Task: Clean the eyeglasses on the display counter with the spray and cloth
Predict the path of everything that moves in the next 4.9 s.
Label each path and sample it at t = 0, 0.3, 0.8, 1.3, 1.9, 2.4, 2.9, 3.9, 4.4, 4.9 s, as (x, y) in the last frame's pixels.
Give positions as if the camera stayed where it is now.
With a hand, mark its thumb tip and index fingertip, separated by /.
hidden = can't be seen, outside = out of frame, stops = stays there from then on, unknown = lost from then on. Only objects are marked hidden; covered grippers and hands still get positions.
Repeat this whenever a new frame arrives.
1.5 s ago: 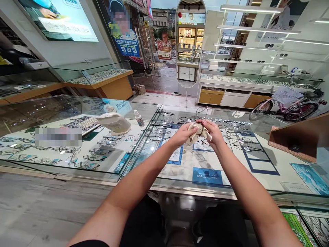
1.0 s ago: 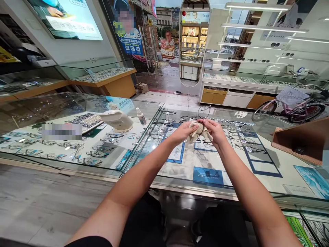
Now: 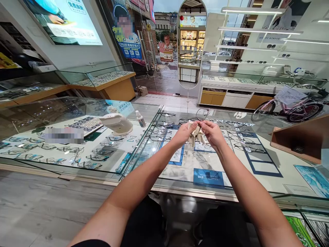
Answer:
beige cleaning cloth: (196, 134) (195, 130) (202, 154) (202, 135) (200, 137) (203, 139) (203, 166) (206, 165) stops
thin brown-framed eyeglasses: (202, 119) (215, 114) (222, 113) (218, 113) (201, 118) (216, 114) (216, 115) (201, 126) (198, 115) (199, 117)
left hand: (199, 123)/(201, 127) (195, 119)/(199, 127) (212, 146)/(209, 147) (202, 125)/(200, 127) (204, 129)/(200, 123) (206, 129)/(202, 129) (213, 156)/(211, 152) (200, 130)/(199, 111) (196, 122)/(186, 110) (197, 123)/(185, 113)
right hand: (200, 123)/(199, 124) (218, 113)/(214, 115) (228, 110)/(222, 113) (221, 114)/(217, 116) (204, 122)/(203, 124) (219, 113)/(216, 115) (220, 114)/(218, 116) (206, 126)/(206, 130) (207, 122)/(210, 112) (201, 123)/(210, 113)

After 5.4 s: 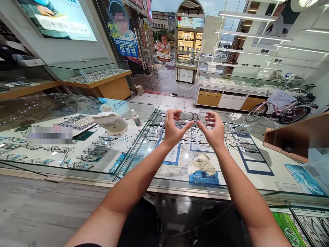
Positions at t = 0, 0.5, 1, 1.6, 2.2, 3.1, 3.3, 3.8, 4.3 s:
thin brown-framed eyeglasses: (195, 117) (194, 116) (194, 116) (194, 116) (195, 116) (195, 116) (194, 116) (194, 116) (199, 93)
left hand: (193, 122)/(182, 112) (192, 120)/(179, 111) (192, 120)/(179, 111) (193, 121)/(178, 110) (192, 120)/(179, 111) (192, 120)/(179, 112) (192, 120)/(178, 112) (192, 121)/(177, 111) (196, 101)/(180, 86)
right hand: (197, 122)/(205, 113) (197, 122)/(205, 114) (197, 121)/(206, 114) (196, 121)/(206, 114) (197, 121)/(211, 114) (198, 121)/(211, 115) (197, 121)/(209, 116) (197, 121)/(209, 116) (204, 99)/(218, 92)

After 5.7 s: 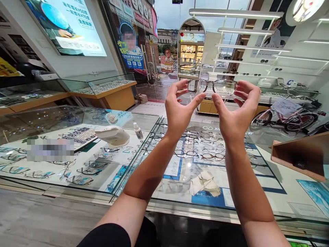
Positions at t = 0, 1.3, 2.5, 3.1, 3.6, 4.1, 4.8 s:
thin brown-framed eyeglasses: (210, 86) (211, 86) (212, 106) (209, 106) (208, 96) (204, 94) (169, 127)
left hand: (204, 97)/(188, 80) (206, 95)/(187, 76) (212, 114)/(206, 90) (209, 111)/(200, 78) (213, 98)/(207, 108) (206, 100)/(200, 104) (165, 127)/(167, 126)
right hand: (215, 96)/(239, 75) (215, 96)/(234, 77) (214, 105)/(215, 108) (213, 105)/(211, 109) (209, 100)/(208, 102) (204, 107)/(202, 105) (216, 127)/(217, 131)

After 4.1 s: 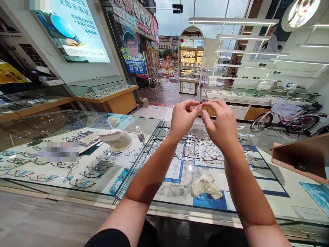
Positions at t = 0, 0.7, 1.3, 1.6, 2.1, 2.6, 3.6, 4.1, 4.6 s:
thin brown-framed eyeglasses: (204, 98) (170, 130) (167, 130) hidden hidden hidden hidden hidden hidden
black round-framed eyeglasses: hidden hidden hidden (169, 129) (169, 128) (185, 115) (199, 139) (188, 132) (189, 131)
left hand: (206, 104)/(200, 107) (166, 129)/(168, 128) (164, 133)/(165, 131) (165, 132)/(167, 128) (168, 130)/(167, 126) (186, 120)/(183, 120) (201, 143)/(197, 143) (190, 133)/(188, 134) (191, 134)/(189, 134)
right hand: (204, 110)/(202, 108) (216, 129)/(217, 133) (213, 134)/(219, 144) (210, 135)/(216, 143) (207, 135)/(214, 145) (208, 135)/(210, 144) (201, 141)/(203, 141) (209, 138)/(210, 140) (200, 142)/(196, 138)

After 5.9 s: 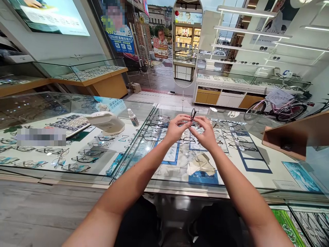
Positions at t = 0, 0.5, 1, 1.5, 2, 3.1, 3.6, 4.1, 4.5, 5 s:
black round-framed eyeglasses: (193, 117) (196, 119) (198, 118) (199, 118) (202, 116) (193, 121) (190, 124) (188, 126) (200, 117) (199, 118)
small spray bottle: (133, 117) (133, 117) (132, 117) (131, 117) (132, 111) (176, 122) (181, 124) (180, 123) (190, 125) (190, 127)
left hand: (192, 123)/(192, 122) (194, 123)/(195, 123) (141, 104)/(125, 100) (141, 111)/(133, 113) (141, 107)/(137, 107) (165, 105)/(180, 124) (183, 113)/(183, 128) (182, 112)/(184, 127) (191, 118)/(187, 133) (192, 119)/(189, 134)
right hand: (190, 128)/(190, 121) (191, 126)/(190, 121) (195, 123)/(193, 121) (196, 123)/(194, 120) (198, 121)/(196, 119) (192, 124)/(187, 126) (190, 127)/(186, 130) (190, 128)/(185, 131) (201, 117)/(194, 120) (200, 118)/(194, 121)

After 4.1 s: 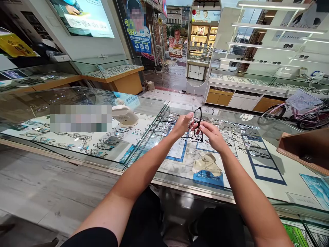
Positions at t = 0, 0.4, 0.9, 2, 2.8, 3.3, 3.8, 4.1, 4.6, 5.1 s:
black round-framed eyeglasses: (198, 123) (211, 116) (210, 117) (205, 119) stops
small spray bottle: (191, 121) (200, 123) (200, 125) (195, 110) (193, 111) (191, 109) (170, 106) (152, 102) (146, 104) (144, 108)
left hand: (193, 110)/(193, 125) (202, 116)/(196, 131) (202, 117)/(198, 132) (196, 112)/(196, 108) (196, 113)/(193, 109) (193, 109)/(189, 107) (164, 93)/(173, 104) (158, 92)/(159, 102) (151, 109)/(147, 106) (152, 113)/(142, 106)
right hand: (200, 126)/(194, 129) (212, 116)/(204, 119) (211, 117)/(205, 119) (208, 118)/(201, 120) (209, 118)/(203, 119) (212, 117)/(205, 118) stops

